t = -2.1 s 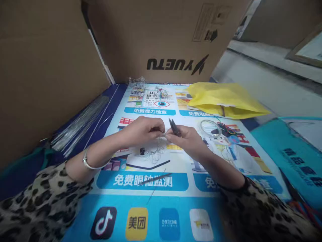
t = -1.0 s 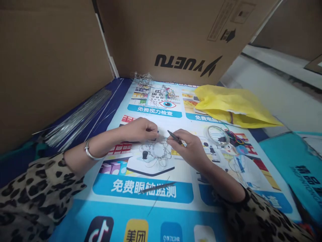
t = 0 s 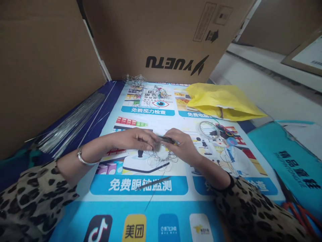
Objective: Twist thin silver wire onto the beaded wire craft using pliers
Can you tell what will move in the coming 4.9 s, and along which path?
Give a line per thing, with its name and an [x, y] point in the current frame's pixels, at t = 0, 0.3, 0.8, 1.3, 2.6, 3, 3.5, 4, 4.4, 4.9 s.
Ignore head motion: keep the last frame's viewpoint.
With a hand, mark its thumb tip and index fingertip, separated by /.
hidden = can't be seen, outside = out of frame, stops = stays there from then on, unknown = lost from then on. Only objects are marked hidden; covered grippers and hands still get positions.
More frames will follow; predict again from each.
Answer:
beaded silver wire craft: [161, 154] [160, 155] [160, 155] [160, 156] [154, 155] [157, 156] [156, 152] [159, 155] stops
left hand: [153, 151]/[156, 153] [154, 151]/[158, 153] [153, 148]/[157, 150] [152, 147]/[150, 152] [147, 129]/[149, 130] [155, 136]/[158, 137] [150, 138]/[153, 140] [156, 145]/[161, 148] [158, 150]/[162, 152] [156, 146]/[154, 147]
right hand: [164, 142]/[162, 141] [165, 142]/[162, 142] [166, 143]/[163, 143] [165, 144]/[162, 143] [168, 140]/[171, 144] [169, 135]/[161, 132] [171, 139]/[168, 141] [170, 142]/[164, 141] [170, 142]/[164, 141] [167, 141]/[165, 140]

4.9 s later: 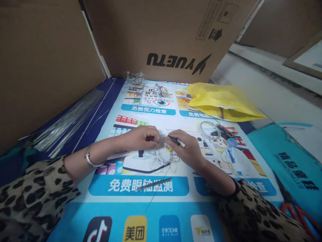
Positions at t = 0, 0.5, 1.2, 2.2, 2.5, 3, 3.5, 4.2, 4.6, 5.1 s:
yellow-handled pliers: [176, 141] [179, 134] [182, 134] [177, 142] [175, 142] [183, 133] [176, 134] [178, 134] [176, 143] [175, 139]
beaded silver wire craft: [162, 155] [167, 159] [169, 160] [161, 159] [159, 159] [161, 162] [160, 161] [160, 161] [154, 162] [158, 162]
left hand: [157, 146]/[155, 147] [162, 152]/[162, 146] [164, 156]/[164, 146] [159, 153]/[162, 146] [158, 153]/[161, 145] [161, 156]/[162, 149] [159, 151]/[165, 148] [161, 152]/[165, 150] [157, 152]/[162, 147] [163, 149]/[164, 149]
right hand: [169, 141]/[167, 140] [170, 139]/[169, 140] [172, 138]/[171, 138] [168, 144]/[167, 144] [167, 144]/[165, 147] [168, 139]/[167, 138] [166, 138]/[164, 135] [167, 138]/[167, 140] [164, 146]/[163, 150] [161, 140]/[162, 142]

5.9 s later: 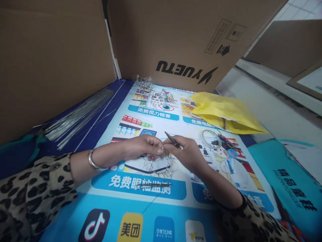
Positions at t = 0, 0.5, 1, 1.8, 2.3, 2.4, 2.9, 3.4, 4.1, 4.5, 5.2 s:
yellow-handled pliers: [175, 142] [185, 148] [177, 158] [175, 161] [173, 158] [172, 157] [176, 152] [174, 152] [173, 150] [173, 150] [169, 149]
left hand: [164, 152]/[161, 156] [158, 157]/[164, 151] [159, 155]/[163, 149] [164, 152]/[163, 149] [163, 151]/[163, 149] [162, 152]/[163, 149] [161, 155]/[163, 148] [162, 155]/[162, 147] [163, 153]/[161, 146] stops
right hand: [165, 146]/[163, 146] [173, 147]/[173, 149] [170, 152]/[165, 154] [169, 153]/[163, 153] [168, 152]/[162, 155] [168, 151]/[161, 156] [170, 149]/[167, 152] [169, 149]/[167, 153] [166, 149]/[167, 152] [166, 148]/[168, 152] [170, 149]/[163, 150]

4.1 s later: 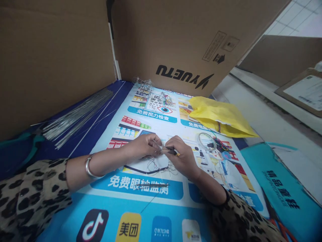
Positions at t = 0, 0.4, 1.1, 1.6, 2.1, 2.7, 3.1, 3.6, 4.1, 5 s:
yellow-handled pliers: [172, 151] [171, 151] [167, 150] [167, 151] [163, 153] [165, 151] [167, 151] [168, 153] [170, 154] [191, 135]
right hand: [165, 150]/[166, 153] [165, 149]/[167, 153] [168, 150]/[162, 151] [168, 151]/[161, 152] [165, 151]/[159, 154] [167, 150]/[160, 150] [168, 150]/[161, 150] [167, 150]/[161, 150] [169, 151]/[163, 151] [193, 132]/[185, 134]

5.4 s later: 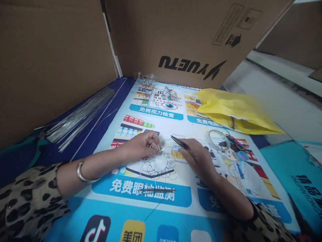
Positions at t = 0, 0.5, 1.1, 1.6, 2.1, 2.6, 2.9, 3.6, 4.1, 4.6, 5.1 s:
yellow-handled pliers: [183, 145] [174, 158] [175, 156] [173, 158] [173, 161] stops
left hand: [161, 153]/[157, 146] [157, 153]/[158, 146] [158, 154]/[158, 147] [157, 156]/[159, 148] [156, 158]/[159, 148] [158, 160]/[160, 151] [158, 161]/[161, 151] [156, 160]/[160, 149] [157, 159]/[159, 149] stops
right hand: [182, 149]/[179, 142] [175, 163]/[177, 157] [177, 162]/[177, 155] [175, 163]/[177, 156] [177, 167]/[177, 159] [176, 164]/[176, 156] [177, 162]/[175, 157] [179, 164]/[176, 162] [174, 165]/[176, 164] [173, 167]/[178, 169] [172, 167]/[177, 166]

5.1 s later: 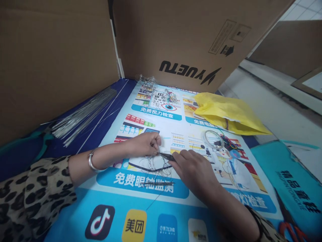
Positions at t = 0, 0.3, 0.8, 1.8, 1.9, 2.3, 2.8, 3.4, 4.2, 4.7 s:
beaded silver wire craft: [155, 163] [155, 164] [155, 164] [157, 166] [157, 166] [156, 168] [156, 171] [154, 171] [152, 174] [152, 175]
left hand: [156, 154]/[160, 146] [155, 154]/[160, 147] [154, 155]/[161, 148] [156, 154]/[160, 148] [156, 154]/[160, 148] [158, 156]/[160, 149] [157, 159]/[161, 152] [156, 161]/[161, 154] [153, 163]/[160, 154] [154, 162]/[160, 154]
right hand: [172, 162]/[176, 161] [174, 161]/[174, 155] [174, 162]/[174, 158] [172, 162]/[176, 166] [172, 162]/[176, 166] [172, 164]/[177, 164] [172, 162]/[175, 158] [171, 161]/[171, 155] [169, 162]/[170, 155] [168, 161]/[174, 158]

